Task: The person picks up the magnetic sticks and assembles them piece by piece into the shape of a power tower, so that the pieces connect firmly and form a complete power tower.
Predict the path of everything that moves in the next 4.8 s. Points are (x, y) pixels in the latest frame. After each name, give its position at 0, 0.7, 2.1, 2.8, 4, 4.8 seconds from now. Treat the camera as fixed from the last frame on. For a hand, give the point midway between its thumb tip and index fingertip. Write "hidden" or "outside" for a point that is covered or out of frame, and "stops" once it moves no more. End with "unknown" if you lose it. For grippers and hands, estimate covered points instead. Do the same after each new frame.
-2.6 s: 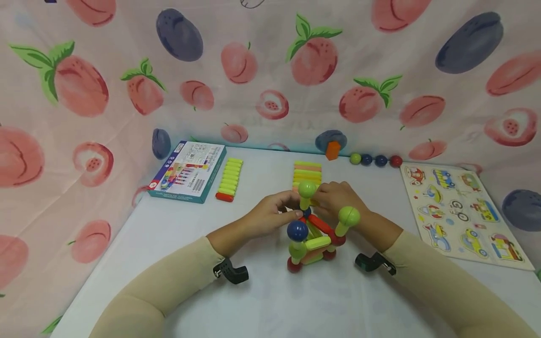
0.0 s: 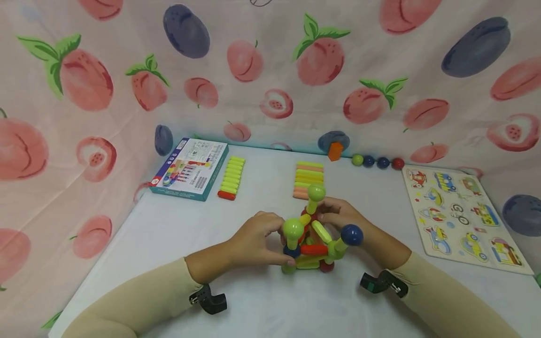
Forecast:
long yellow magnetic stick: (304, 221) (304, 220) (304, 220) (303, 235) (308, 241) (308, 241)
long pink magnetic stick: (303, 195) (306, 197) (327, 221) (309, 213) (301, 217) (301, 217)
long pink magnetic stick: (303, 191) (303, 191) (303, 191) (303, 191) (305, 194) (336, 212)
left hand: (292, 251) (302, 199) (310, 208) (287, 227) (297, 202) (302, 197)
right hand: (314, 212) (316, 206) (331, 237) (323, 219) (311, 196) (337, 218)

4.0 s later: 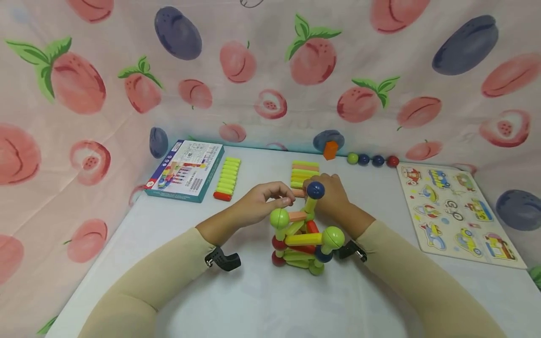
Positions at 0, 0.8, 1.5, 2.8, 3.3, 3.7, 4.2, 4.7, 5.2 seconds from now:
magnetic stick-and-ball tower: (303, 238) (303, 238) (303, 238) (309, 226) (308, 226) (307, 225) (305, 221) (312, 220) (313, 221)
long yellow magnetic stick: (303, 239) (303, 239) (303, 239) (325, 221) (328, 212) (327, 211) (319, 198) stops
long pink magnetic stick: (297, 216) (297, 216) (297, 216) (295, 215) (298, 217) (297, 216) (305, 220) (319, 220) (319, 222)
long pink magnetic stick: (300, 193) (330, 210) (322, 216) (312, 200) (310, 199) (311, 200) (300, 198) (301, 191) (301, 191)
left hand: (292, 201) (297, 196) (311, 201) (292, 207) (289, 207) (287, 207) (283, 222) (292, 235) (232, 202)
right hand: (307, 196) (332, 216) (323, 221) (332, 218) (332, 209) (318, 247) (328, 235) (337, 223) (337, 221)

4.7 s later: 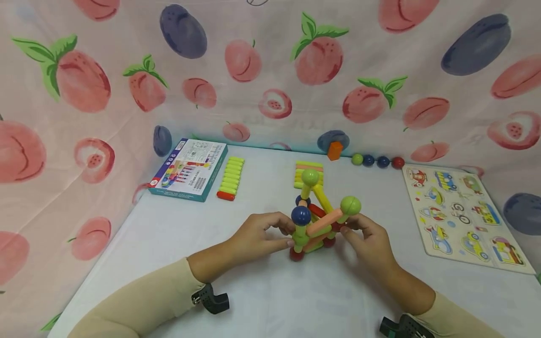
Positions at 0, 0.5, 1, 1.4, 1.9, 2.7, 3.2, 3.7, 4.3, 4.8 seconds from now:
short red magnetic stick: (226, 196) (229, 198) (225, 196) (266, 192) (303, 194) stops
left hand: (296, 236) (235, 201) (226, 196) (265, 193) (300, 192) (304, 191) (304, 191) (302, 191) (302, 191) (292, 187)
right hand: (341, 224) (341, 223) (346, 217) (354, 203) (353, 204) (354, 202) (304, 220) (303, 213) (312, 199) (339, 186)

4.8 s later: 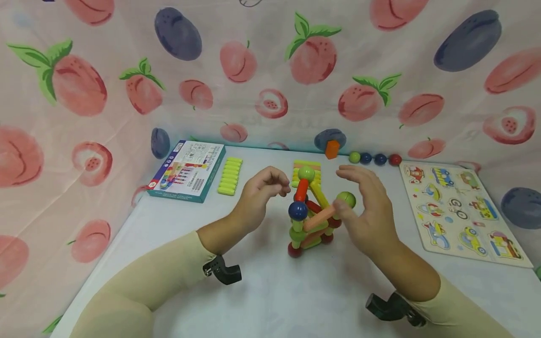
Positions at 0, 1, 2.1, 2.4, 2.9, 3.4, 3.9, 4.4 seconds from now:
magnetic stick-and-ball tower: (313, 218) (314, 217) (310, 226) (317, 231) (319, 234) stops
long yellow magnetic stick: (319, 194) (319, 194) (311, 203) (308, 211) (305, 218) (306, 219) (306, 219) hidden
long pink magnetic stick: (320, 218) (320, 218) (331, 207) (326, 204) (325, 208) stops
long pink magnetic stick: hidden hidden (304, 223) (321, 234) (327, 238) stops
short red magnetic stick: (301, 191) (301, 191) (309, 211) (327, 221) (333, 224) stops
short lime green magnetic stick: (226, 192) (226, 192) (226, 192) (226, 192) (226, 192) (228, 193) (241, 197) (302, 206)
left hand: (288, 186) (296, 203) (288, 217) (296, 240) (286, 234) (228, 194) (243, 200) (302, 206)
right hand: (335, 183) (331, 163) (328, 206) (314, 203) (322, 205) (352, 223) (358, 215) (361, 207)

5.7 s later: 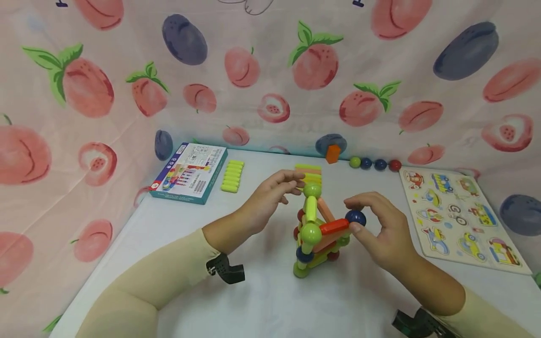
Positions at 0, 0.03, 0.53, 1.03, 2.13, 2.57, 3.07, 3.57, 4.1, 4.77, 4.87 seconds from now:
long pink magnetic stick: (325, 210) (325, 210) (324, 211) (323, 212) (313, 222) (314, 223) (315, 225) (315, 225) hidden hidden hidden
long pink magnetic stick: (328, 240) (328, 240) (328, 240) (328, 241) (331, 216) stops
short red magnetic stick: (335, 226) (335, 226) (334, 226) (334, 227) (340, 211) stops
short lime green magnetic stick: (311, 209) (311, 209) (311, 212) (310, 212) (334, 232) (337, 233) stops
short lime green magnetic stick: (229, 189) (229, 189) (229, 189) (229, 189) (229, 189) (229, 189) (231, 189) (263, 198) (316, 215) stops
left hand: (303, 183) (304, 181) (310, 188) (301, 209) (303, 261) (273, 224) (231, 193) (263, 201) (316, 213) (312, 186) (316, 185)
right hand: (348, 212) (350, 212) (354, 215) (342, 238) (320, 216) unknown

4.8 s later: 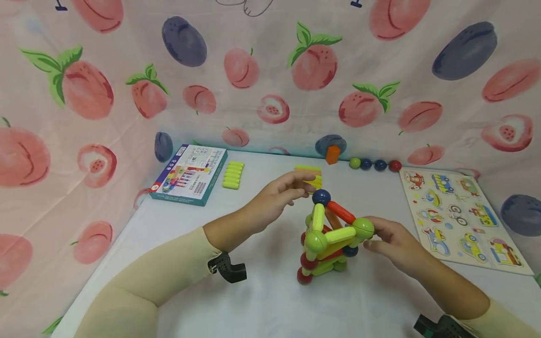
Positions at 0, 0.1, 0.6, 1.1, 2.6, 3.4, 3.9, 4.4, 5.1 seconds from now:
magnetic stick-and-ball tower: (328, 241) (328, 241) (323, 239) (313, 238) stops
long pink magnetic stick: (332, 219) (332, 219) (326, 220) (318, 219) (318, 219) (318, 219) hidden hidden hidden
short red magnetic stick: (341, 212) (341, 212) (333, 210) (322, 206) (322, 206) (322, 207) (308, 207) (306, 212) (306, 210)
short lime green magnetic stick: (340, 235) (340, 235) (337, 232) (331, 229) (330, 229) (331, 230) (331, 214) (327, 209) (327, 208)
short lime green magnetic stick: (318, 218) (318, 218) (313, 220) (306, 221) (307, 221) (306, 221) (316, 229) (324, 230) (324, 230)
short lime green magnetic stick: (231, 185) (231, 185) (231, 185) (231, 185) (300, 185) (301, 185) (290, 205) (300, 221) (298, 222)
left hand: (311, 187) (316, 186) (311, 195) (296, 197) (300, 186) (300, 195) (293, 223) (270, 201) (239, 183)
right hand: (357, 233) (353, 242) (342, 248) (335, 240) (347, 235) (339, 237) (317, 218) (320, 211) (356, 230)

